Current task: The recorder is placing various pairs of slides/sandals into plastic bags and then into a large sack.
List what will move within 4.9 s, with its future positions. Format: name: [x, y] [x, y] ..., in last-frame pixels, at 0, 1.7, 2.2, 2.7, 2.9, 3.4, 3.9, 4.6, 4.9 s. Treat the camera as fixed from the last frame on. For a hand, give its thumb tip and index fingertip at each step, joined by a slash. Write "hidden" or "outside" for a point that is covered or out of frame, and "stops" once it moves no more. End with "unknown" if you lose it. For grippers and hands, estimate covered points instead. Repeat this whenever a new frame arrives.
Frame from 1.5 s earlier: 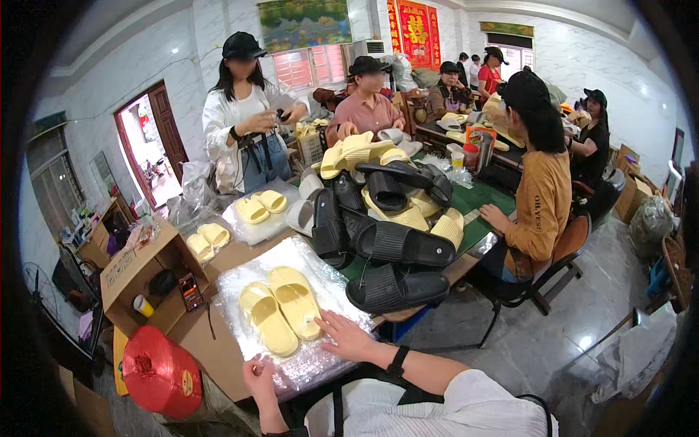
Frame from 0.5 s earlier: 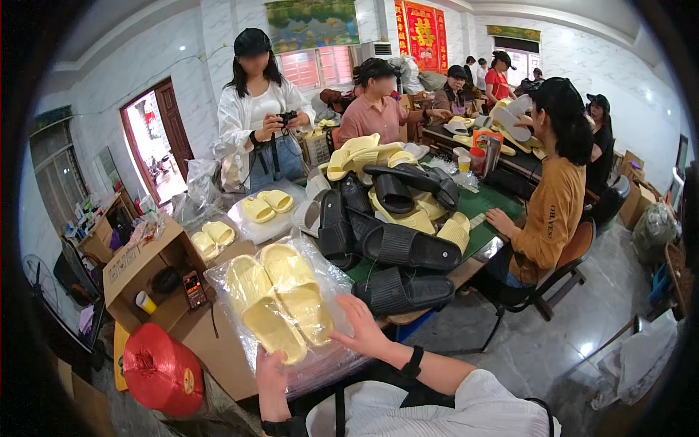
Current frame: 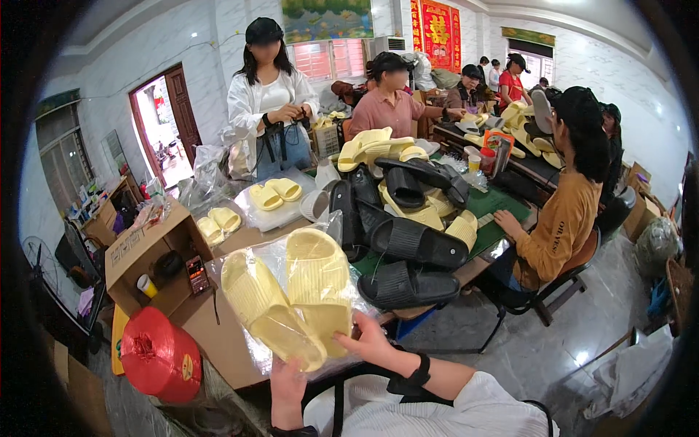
pair of yellow slides in clear bag: [289, 298] hidden hidden hidden hidden hidden [210, 422] stops
pair of black slides: [413, 263] [413, 263] [413, 263] [413, 263] [413, 263] [413, 263] [412, 263] [353, 278] [321, 309]
left hand: [297, 359]/[287, 336] [191, 402]/[193, 398] [219, 428]/[216, 427] [208, 398]/[213, 398] [208, 401]/[217, 402] [208, 388]/[201, 380] [305, 347]/[296, 329] [316, 348]/[303, 329] [318, 353]/[303, 339]
right hand: [336, 336]/[341, 326] [340, 329]/[339, 308] [339, 330]/[336, 308] [345, 343]/[333, 320] [339, 344]/[329, 320] [349, 333]/[341, 313] [416, 277]/[419, 256] [363, 271]/[370, 259] [307, 317]/[316, 296]

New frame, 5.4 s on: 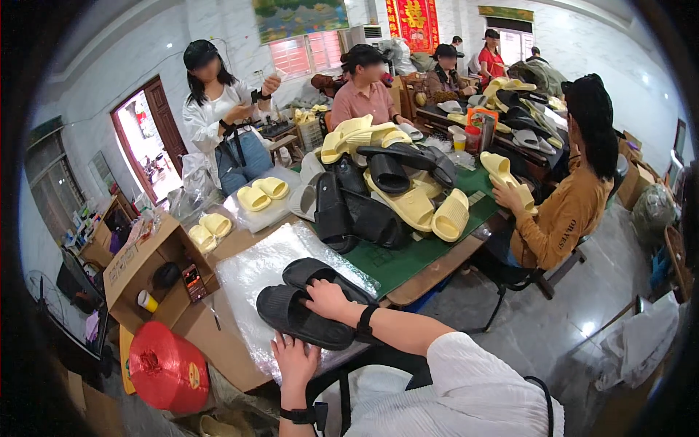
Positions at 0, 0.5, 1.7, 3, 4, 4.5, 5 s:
pair of black slides: [317, 303] [314, 303] [319, 303] [365, 317] [361, 351] [356, 357] [410, 288]
left hand: [316, 347]/[303, 341] [313, 348]/[296, 337] [315, 350]/[295, 334] [321, 361]/[291, 329] [315, 356]/[309, 338] [306, 344]/[306, 332] [282, 322]/[289, 315]
right hand: [304, 302]/[311, 291] [302, 301]/[310, 293] [347, 295]/[347, 279] [374, 322]/[386, 316] [372, 353]/[386, 348] [367, 360]/[380, 352] [427, 294]/[435, 291]

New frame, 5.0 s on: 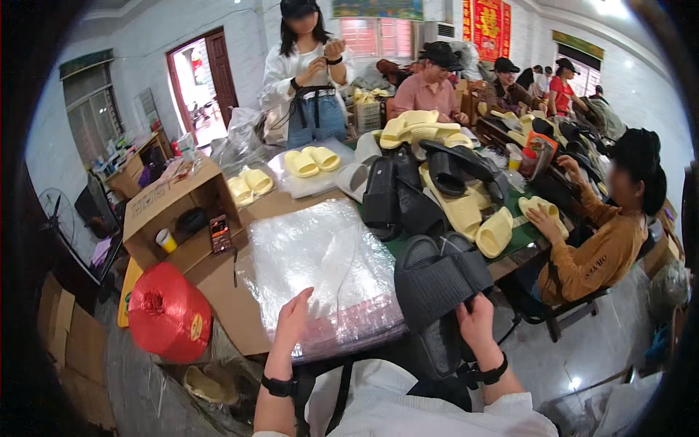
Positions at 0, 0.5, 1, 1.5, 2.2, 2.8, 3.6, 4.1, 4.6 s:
pair of black slides: [440, 293] [382, 333] [388, 324] [331, 290] [328, 283] [326, 288] [329, 285] [322, 283] [320, 279]
left hand: [302, 296]/[309, 290] [317, 292]/[321, 288] [350, 308]/[351, 291] [364, 324]/[372, 305] [294, 343]/[279, 321] [280, 363]/[283, 340] [303, 328]/[305, 341] [302, 330]/[301, 340] [314, 316]/[292, 305]
right hand: [454, 302]/[462, 301] [389, 335]/[401, 328] [376, 326]/[388, 320] [331, 303]/[336, 298] [353, 330]/[352, 303] [403, 330]/[381, 318] [393, 284]/[399, 285] [348, 311]/[348, 286] [349, 308]/[348, 284]

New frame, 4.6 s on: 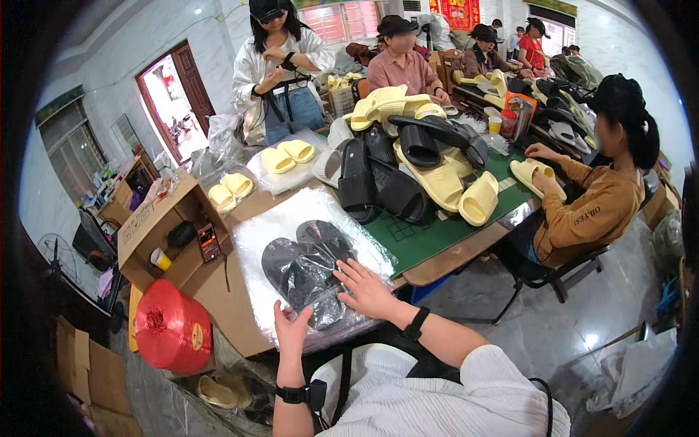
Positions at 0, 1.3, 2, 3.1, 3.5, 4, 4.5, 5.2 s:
pair of black slides: [309, 271] [320, 278] [211, 431] hidden hidden hidden hidden hidden
clear plastic bag: [307, 263] [323, 275] [211, 429] hidden hidden hidden hidden hidden
left hand: [309, 308]/[288, 300] [333, 333]/[332, 319] outside [286, 388]/[296, 388] [287, 371]/[300, 371] [274, 366]/[286, 361] [280, 383]/[282, 375] [251, 388]/[241, 383]
right hand: [341, 297]/[337, 273] [359, 313]/[360, 290] [366, 287]/[362, 265] [354, 300]/[352, 281] [358, 297]/[359, 277] [358, 298]/[358, 278] [368, 287]/[365, 270] [369, 286]/[364, 270]

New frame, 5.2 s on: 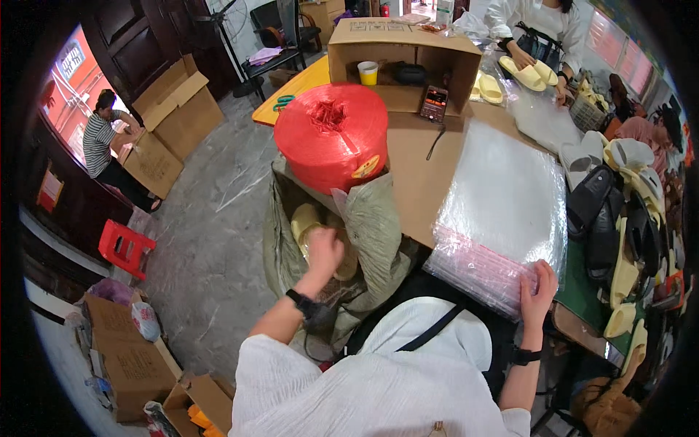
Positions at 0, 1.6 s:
pair of yellow slides in clear bag: [322, 240] [391, 259]
left hand: [341, 244]/[337, 231] [456, 364]/[464, 331]

